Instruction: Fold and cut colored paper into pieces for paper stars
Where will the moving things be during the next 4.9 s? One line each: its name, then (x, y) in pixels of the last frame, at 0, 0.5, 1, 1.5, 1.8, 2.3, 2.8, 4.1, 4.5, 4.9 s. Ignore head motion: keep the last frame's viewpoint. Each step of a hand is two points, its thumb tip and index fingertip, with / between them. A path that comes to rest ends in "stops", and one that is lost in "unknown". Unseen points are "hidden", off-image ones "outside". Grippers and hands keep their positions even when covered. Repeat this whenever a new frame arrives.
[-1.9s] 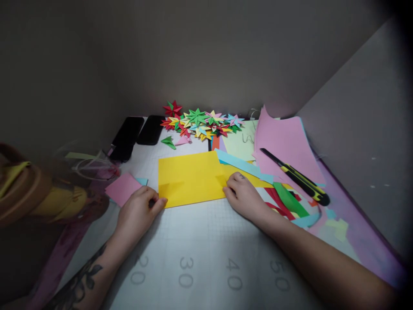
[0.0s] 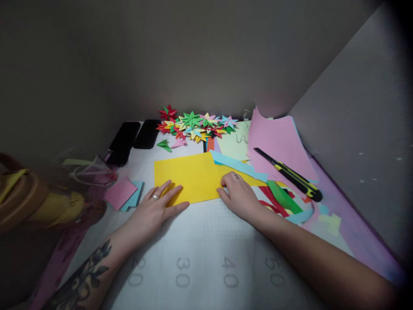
left hand: (169, 208)/(187, 204) (180, 214)/(192, 206) (176, 219)/(188, 208) (156, 228)/(167, 218) (153, 231)/(163, 215) (171, 199)/(170, 188) (192, 207)/(193, 180) (203, 202)/(205, 183) (205, 204)/(210, 188) (205, 202)/(210, 189)
right hand: (222, 187)/(223, 187) (211, 205)/(202, 194) (204, 217)/(193, 204) (219, 205)/(215, 199) (229, 203)/(225, 197) (231, 194)/(228, 196) (222, 187)/(208, 176) (211, 173)/(213, 178) (210, 177)/(210, 180) (209, 175)/(210, 180)

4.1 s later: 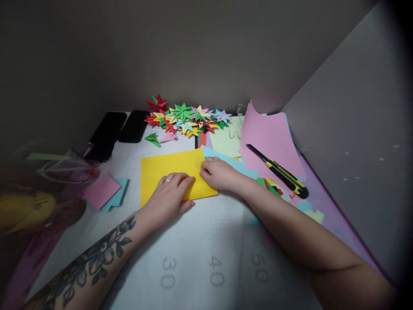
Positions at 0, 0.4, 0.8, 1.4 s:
left hand: (192, 201)/(195, 181) (194, 203)/(200, 186) (195, 201)/(200, 187) (196, 212)/(200, 187)
right hand: (202, 170)/(204, 175) (200, 174)/(201, 178) (200, 173)/(200, 177) (208, 194)/(198, 195)

